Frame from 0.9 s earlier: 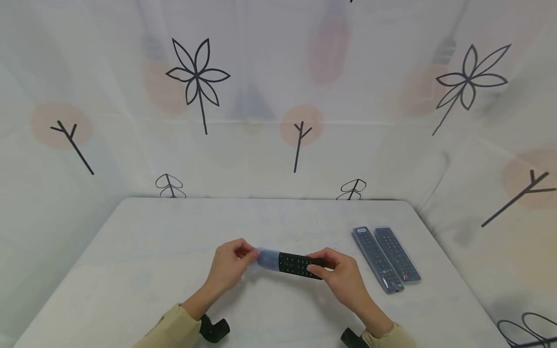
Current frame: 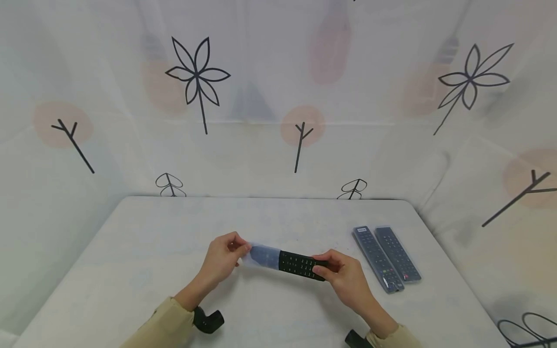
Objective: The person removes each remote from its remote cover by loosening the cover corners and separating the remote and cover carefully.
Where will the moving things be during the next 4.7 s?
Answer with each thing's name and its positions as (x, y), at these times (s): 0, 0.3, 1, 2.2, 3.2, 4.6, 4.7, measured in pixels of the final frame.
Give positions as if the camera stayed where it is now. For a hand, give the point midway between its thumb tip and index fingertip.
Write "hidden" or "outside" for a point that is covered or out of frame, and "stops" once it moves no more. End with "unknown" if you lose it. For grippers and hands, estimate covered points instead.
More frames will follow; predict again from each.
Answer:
right hand: (322, 267) (321, 267) (323, 267) (326, 270) (330, 269) (334, 264) (334, 265)

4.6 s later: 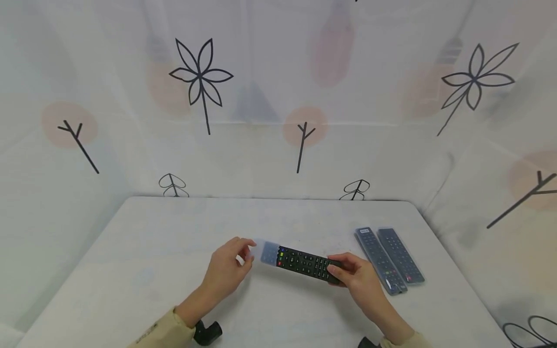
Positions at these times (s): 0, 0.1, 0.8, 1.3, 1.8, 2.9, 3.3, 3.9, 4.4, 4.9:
black remote control: (304, 263) (304, 265) (304, 268) (303, 268) (303, 268) (303, 271) (304, 270) (319, 262) (313, 269) (308, 266)
translucent bluish remote cover: (265, 251) (265, 253) (261, 258) (259, 257) (256, 256) (253, 262) (250, 261) (227, 247) (229, 247) (235, 257)
left hand: (261, 253) (260, 256) (256, 258) (252, 255) (249, 254) (257, 255) (254, 253) (230, 242) (230, 242) (234, 253)
right hand: (336, 265) (336, 266) (336, 268) (335, 268) (335, 268) (335, 270) (336, 268) (351, 266) (345, 270) (339, 268)

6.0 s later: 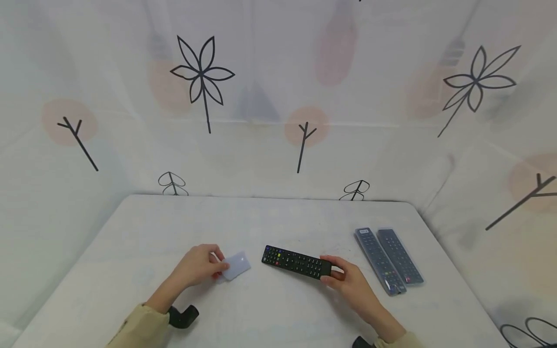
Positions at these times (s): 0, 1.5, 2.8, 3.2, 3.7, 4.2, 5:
black remote control: (297, 262) (266, 264) (253, 262) stops
right hand: (328, 270) (285, 278) (266, 282) (275, 275) (293, 259) (324, 252) (389, 256)

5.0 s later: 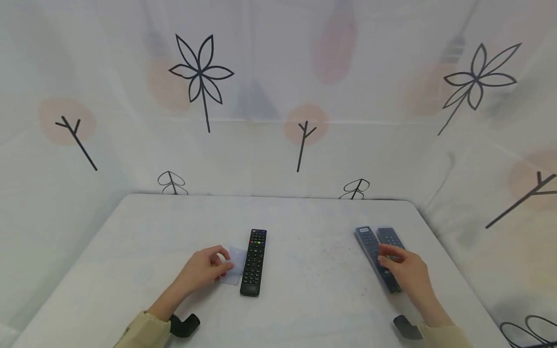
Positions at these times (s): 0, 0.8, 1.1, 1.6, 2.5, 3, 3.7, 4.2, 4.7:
remote in translucent cover with white label: (378, 259) (379, 260) (378, 260) (375, 258) (374, 258) (367, 259) (351, 260) (337, 266) (319, 273)
right hand: (389, 255) (396, 260) (395, 261) (393, 259) (388, 259) (383, 259) (365, 260) (350, 265) (333, 271)

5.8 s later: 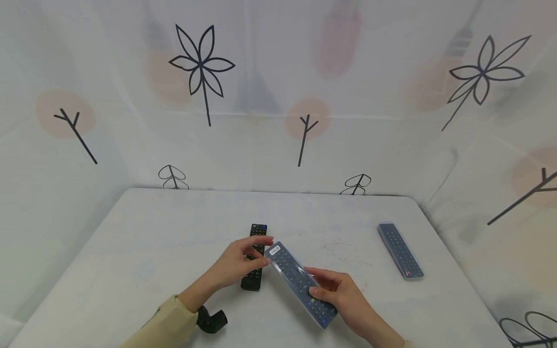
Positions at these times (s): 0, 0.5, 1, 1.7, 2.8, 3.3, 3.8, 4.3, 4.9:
remote in translucent cover with white label: (300, 284) (300, 283) (299, 284) (297, 283) (295, 267) (292, 263) (284, 259) (284, 257) (290, 253)
left hand: (279, 253) (279, 257) (278, 257) (278, 256) (274, 243) (276, 238) (277, 235) (286, 236) (298, 242)
right hand: (313, 281) (313, 280) (312, 281) (312, 281) (309, 281) (307, 287) (311, 267) (310, 248) (303, 240)

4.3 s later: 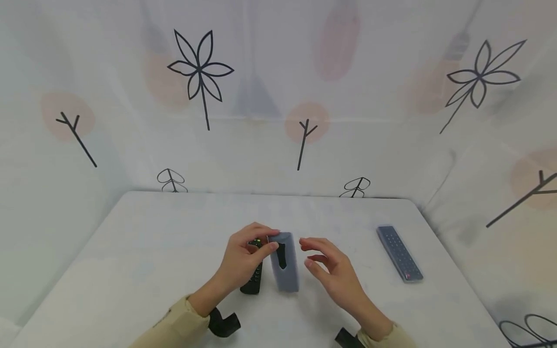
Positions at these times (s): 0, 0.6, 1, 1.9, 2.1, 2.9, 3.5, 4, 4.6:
left hand: (285, 240) (298, 246) (302, 246) stops
right hand: (310, 252) (302, 244) (306, 244) (309, 241) (309, 240) (309, 238) (310, 239) stops

